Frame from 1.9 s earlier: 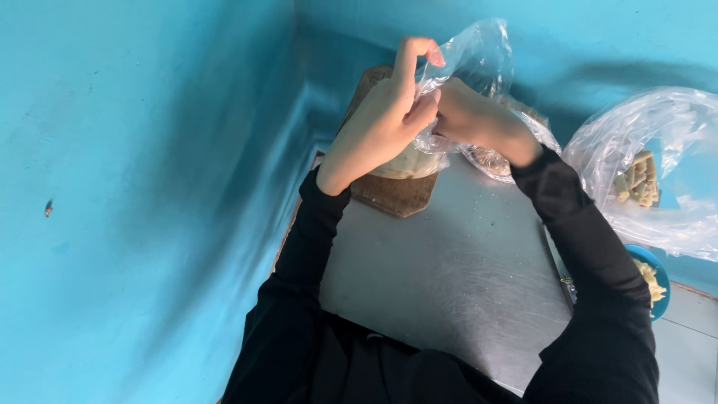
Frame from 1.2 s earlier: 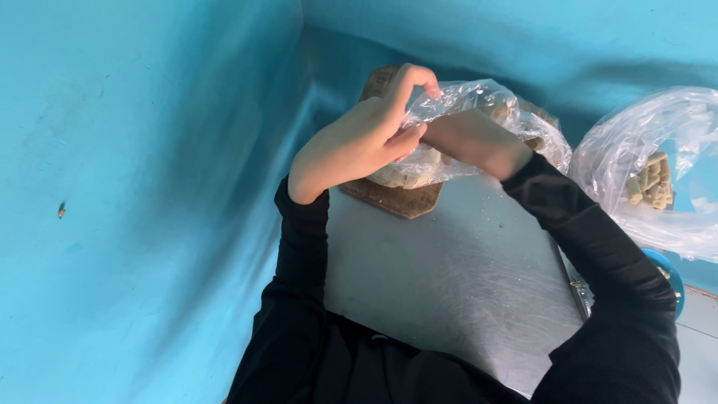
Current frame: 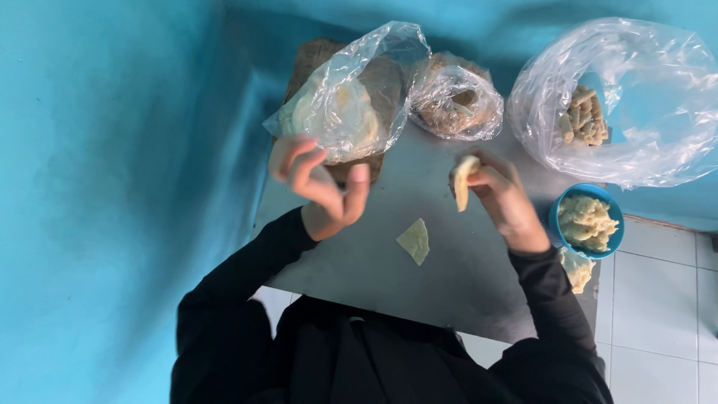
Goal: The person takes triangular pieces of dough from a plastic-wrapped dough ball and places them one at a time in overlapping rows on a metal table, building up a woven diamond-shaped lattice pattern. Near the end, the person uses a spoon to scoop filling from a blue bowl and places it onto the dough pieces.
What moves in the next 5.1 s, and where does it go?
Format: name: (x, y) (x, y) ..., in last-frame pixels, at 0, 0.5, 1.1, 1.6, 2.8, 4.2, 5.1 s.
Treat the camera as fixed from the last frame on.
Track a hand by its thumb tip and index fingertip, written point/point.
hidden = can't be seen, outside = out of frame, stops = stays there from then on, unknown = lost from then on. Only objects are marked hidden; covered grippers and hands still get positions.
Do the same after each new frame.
clear plastic bag of pale dough wrappers: (342, 107) (334, 96) (336, 121) (334, 116) (334, 115) (329, 119) (329, 119)
stack of triangular dough wrappers: (463, 180) (384, 152) (383, 141) (383, 131) (426, 254) (459, 216) (402, 132)
triangular dough wrapper: (415, 241) (415, 241) (415, 241) (415, 241) (415, 241) (537, 188) (445, 154)
left hand: (362, 161)/(316, 148) (378, 126)/(351, 86) (371, 109)/(374, 85) (350, 121)/(350, 111) (350, 121)/(342, 106) (447, 214)/(460, 205) (424, 160)/(409, 119)
right hand: (472, 176)/(454, 165) (380, 136)/(364, 119) (379, 122)/(358, 88) (370, 116)/(353, 124) (410, 232)/(410, 223) (552, 192)/(550, 177) (455, 161)/(449, 147)

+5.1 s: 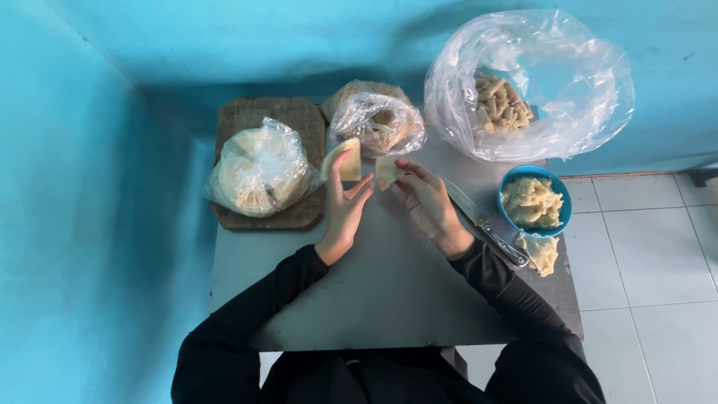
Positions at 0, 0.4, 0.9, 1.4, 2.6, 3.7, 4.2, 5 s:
stack of triangular dough wrappers: (344, 160) (351, 156) (357, 155) (355, 159) (417, 169) (396, 187) (396, 188) (399, 204)
triangular dough wrapper: (386, 172) (391, 177) (390, 190) (389, 192) hidden hidden hidden hidden
left hand: (373, 181)/(349, 147) (380, 176)/(362, 141) (377, 186)/(369, 148) (372, 181)/(366, 150) (375, 180)/(411, 166) (372, 185)/(405, 183) (393, 202)/(411, 190) (391, 202)/(408, 200)
right hand: (405, 174)/(395, 162) (406, 175)/(400, 162) (403, 204)/(398, 190) (396, 207)/(401, 196) (439, 169)/(438, 149) (406, 205)/(406, 191) (410, 206)/(407, 196) (409, 179)/(409, 175)

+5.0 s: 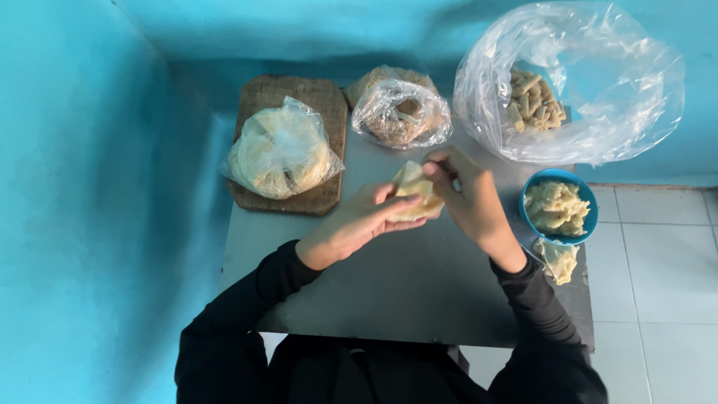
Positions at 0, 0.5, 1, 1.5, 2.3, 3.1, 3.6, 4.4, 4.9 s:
stack of triangular dough wrappers: (416, 198) (403, 224) (407, 221) (406, 261) (406, 269) (406, 269) (399, 223) (411, 222) (414, 277)
triangular dough wrapper: hidden (415, 212) (408, 216) (435, 188) (406, 191) (402, 195) (406, 190) stops
triangular dough wrapper: hidden hidden hidden hidden hidden hidden hidden (416, 217) (437, 179)
left hand: (409, 195)/(426, 194) (399, 207)/(418, 220) (402, 224)/(420, 218) (399, 268)/(421, 249) (400, 277)/(421, 262) (400, 277)/(416, 270) (383, 213)/(413, 218) (409, 234)/(426, 224) (408, 280)/(425, 278)
right hand: (429, 173)/(429, 169) (418, 204)/(410, 202) (418, 210)/(414, 209) (450, 173)/(437, 170) (411, 209)/(401, 191) (404, 220)/(397, 198) (443, 194)/(438, 182) (433, 223)/(432, 211) (447, 168)/(439, 162)

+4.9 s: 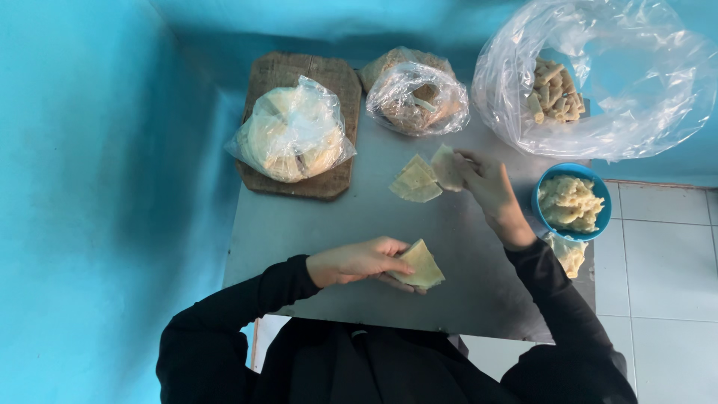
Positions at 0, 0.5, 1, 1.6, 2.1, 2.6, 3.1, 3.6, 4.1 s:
stack of triangular dough wrappers: (418, 266) (419, 268) (421, 265) (426, 205) (423, 196) (421, 195) (423, 203) (426, 205) (422, 211)
triangular dough wrapper: (447, 168) (409, 186) (407, 190) hidden hidden hidden hidden hidden hidden
left hand: (414, 269)/(430, 267) (414, 270)/(429, 271) (415, 260)/(433, 266) (404, 169)/(442, 194) (424, 222)/(436, 211) (417, 210)/(438, 198) (421, 232)/(440, 205) (420, 208)/(441, 202) (427, 216)/(441, 207)
right hand: (458, 158)/(449, 151) (419, 203)/(409, 185) (406, 214)/(401, 196) (432, 246)/(433, 225) (435, 225)/(437, 209) (447, 223)/(446, 204) (447, 206)/(444, 196) (445, 209)/(443, 191) (433, 205)/(428, 195)

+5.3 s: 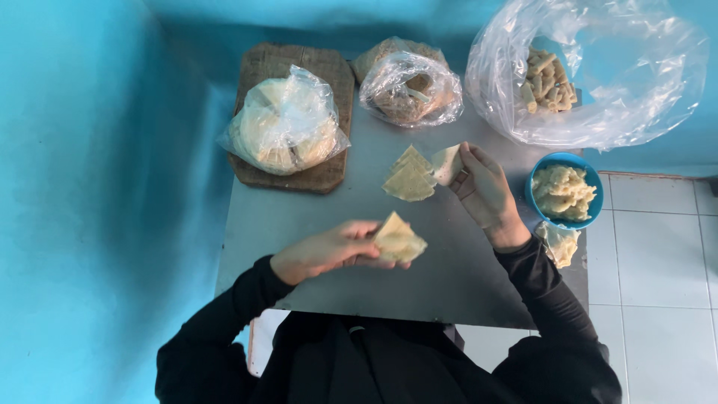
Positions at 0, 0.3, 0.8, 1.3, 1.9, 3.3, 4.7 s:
stack of triangular dough wrappers: (397, 240) (381, 246) (377, 245) (376, 245) (389, 212) (410, 219) (397, 235)
triangular dough wrapper: (445, 164) (431, 164) (402, 183) (403, 184) stops
triangular dough wrapper: hidden hidden hidden hidden hidden (427, 188) (408, 196)
left hand: (383, 249)/(409, 235) (362, 256)/(391, 235) (357, 255)/(387, 232) (355, 258)/(386, 230) (372, 223)/(399, 205) (405, 220)/(419, 219) (386, 215)/(414, 226)
right hand: (466, 146)/(449, 147) (441, 167)/(442, 147) (420, 209)/(407, 187) (420, 218)/(403, 196) (433, 195)/(428, 175) (441, 173)/(430, 173) (409, 238)/(404, 207)

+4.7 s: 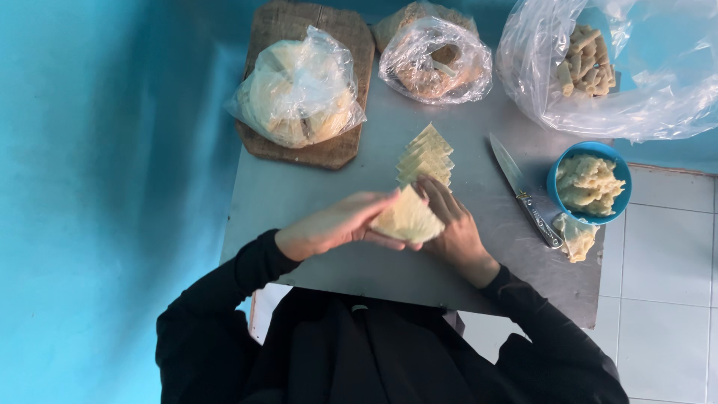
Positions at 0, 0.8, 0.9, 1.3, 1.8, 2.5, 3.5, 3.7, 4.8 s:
stack of triangular dough wrappers: (407, 218) (435, 190) (434, 190) (431, 209) (420, 228) (413, 201) (435, 191) (433, 195) (429, 192)
left hand: (398, 197)/(425, 209) (419, 209)/(444, 199) (417, 208)/(439, 196) (413, 210)/(440, 205) (406, 226)/(433, 223) (392, 208)/(414, 201) (424, 217)/(439, 212) (432, 225)/(446, 213) (425, 218)/(442, 210)
right hand: (417, 220)/(415, 188) (435, 220)/(448, 205) (438, 214)/(448, 202) (460, 186)/(465, 180) (454, 187)/(438, 184) (591, 229)/(603, 224) (445, 224)/(445, 208) (447, 219)/(446, 203) (433, 215)/(431, 204)

